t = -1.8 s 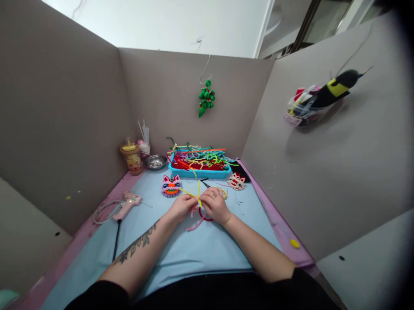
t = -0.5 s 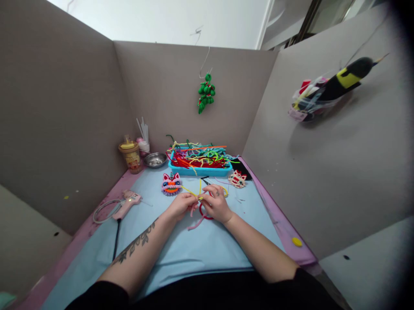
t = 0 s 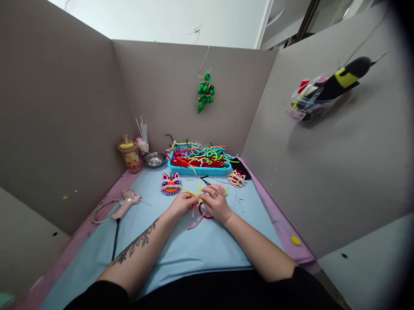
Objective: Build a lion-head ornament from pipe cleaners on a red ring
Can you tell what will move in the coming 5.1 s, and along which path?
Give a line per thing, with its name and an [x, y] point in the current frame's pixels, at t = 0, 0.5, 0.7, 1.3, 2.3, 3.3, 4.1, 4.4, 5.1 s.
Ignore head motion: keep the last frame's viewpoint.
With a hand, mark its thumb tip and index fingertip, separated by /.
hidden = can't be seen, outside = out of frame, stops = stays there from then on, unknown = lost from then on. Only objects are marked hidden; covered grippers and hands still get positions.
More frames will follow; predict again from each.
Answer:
left hand: [201, 198]/[197, 205] [198, 196]/[195, 200] [199, 196]/[198, 200] [199, 196]/[198, 200] [199, 200]/[196, 204] [199, 198]/[197, 201] [196, 193]/[195, 197] [198, 196]/[195, 200] [201, 204]/[197, 209]

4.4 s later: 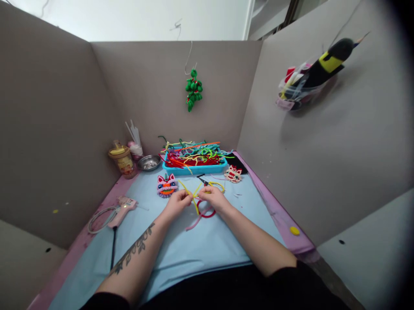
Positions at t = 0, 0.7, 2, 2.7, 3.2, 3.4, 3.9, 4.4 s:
bunch of yellow and pink pipe cleaners: [194, 196] [197, 205] [189, 190] [188, 193] [188, 193] [185, 190] [192, 194] [196, 196]
left hand: [194, 196]/[192, 200] [198, 204]/[195, 210] [188, 188]/[186, 192] [188, 189]/[187, 197] [187, 188]/[186, 196] [185, 186]/[184, 191] [192, 191]/[189, 198] [196, 196]/[194, 201]
right hand: [198, 194]/[200, 196] [200, 194]/[201, 197] [194, 195]/[194, 194] [191, 200]/[194, 204] [190, 200]/[193, 204] [195, 193]/[193, 192] [197, 192]/[195, 190] [196, 194]/[197, 195]

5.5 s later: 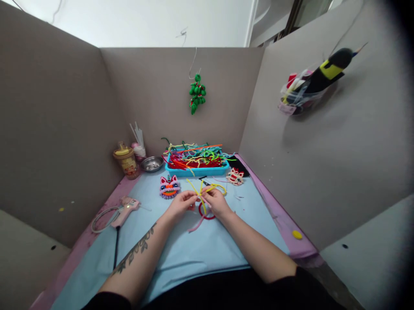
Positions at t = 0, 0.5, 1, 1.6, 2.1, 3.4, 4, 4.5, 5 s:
left hand: [198, 197]/[198, 197] [196, 194]/[195, 193] [200, 203]/[198, 205] [196, 197]/[192, 203] [194, 195]/[190, 200] [193, 191]/[193, 193] stops

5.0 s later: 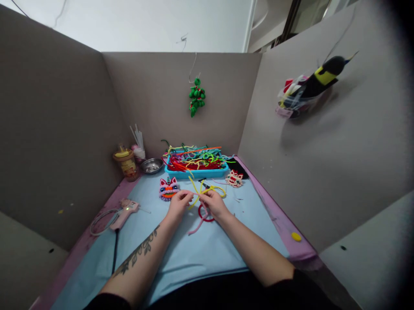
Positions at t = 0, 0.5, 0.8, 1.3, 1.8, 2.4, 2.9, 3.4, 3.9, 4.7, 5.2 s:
left hand: [193, 194]/[193, 195] [194, 193]/[193, 196] [191, 192]/[189, 188] [187, 190]/[187, 192] [188, 189]/[185, 185] [196, 196]/[192, 193] [193, 194]/[190, 192] [193, 195]/[187, 189] stops

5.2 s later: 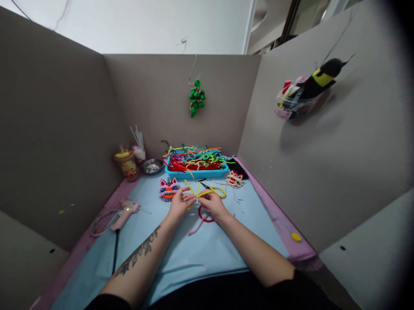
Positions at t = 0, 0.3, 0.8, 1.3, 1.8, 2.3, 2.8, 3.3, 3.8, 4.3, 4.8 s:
left hand: [197, 199]/[190, 189] [197, 198]/[189, 189] [195, 197]/[187, 189] [198, 199]/[190, 191] [198, 200]/[193, 190] [198, 201]/[193, 191] [195, 198]/[190, 190] [198, 199]/[195, 197] [195, 196]/[192, 197] [188, 190]/[184, 192] [190, 195]/[189, 195]
right hand: [198, 199]/[200, 198] [198, 200]/[198, 199] [202, 201]/[203, 185] [200, 201]/[196, 199] [200, 199]/[199, 200] [198, 199]/[202, 203] [197, 200]/[201, 205] [197, 201]/[199, 205] [198, 199]/[199, 200] stops

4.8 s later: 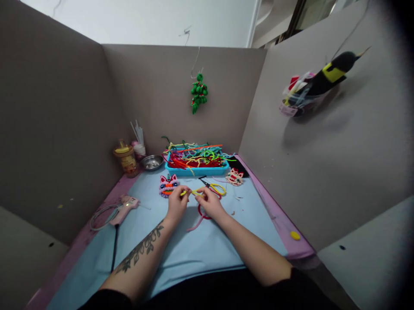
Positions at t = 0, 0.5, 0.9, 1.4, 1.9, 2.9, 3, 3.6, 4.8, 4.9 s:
bunch of yellow and pink pipe cleaners: [193, 193] [196, 194] [207, 191] [195, 199] [197, 205] [198, 200] [198, 200] [198, 201] [199, 186] [198, 185]
left hand: [190, 192]/[189, 192] [194, 193]/[194, 194] [178, 182]/[177, 183] [198, 196]/[198, 198] [202, 199]/[200, 205] [201, 196]/[201, 206] [202, 197]/[201, 206] [201, 201]/[202, 207] [187, 185]/[185, 187] [188, 186]/[184, 183]
right hand: [196, 197]/[197, 195] [199, 193]/[202, 193] [206, 190]/[209, 189] [193, 203]/[198, 205] [201, 194]/[200, 190] [202, 192]/[203, 192] stops

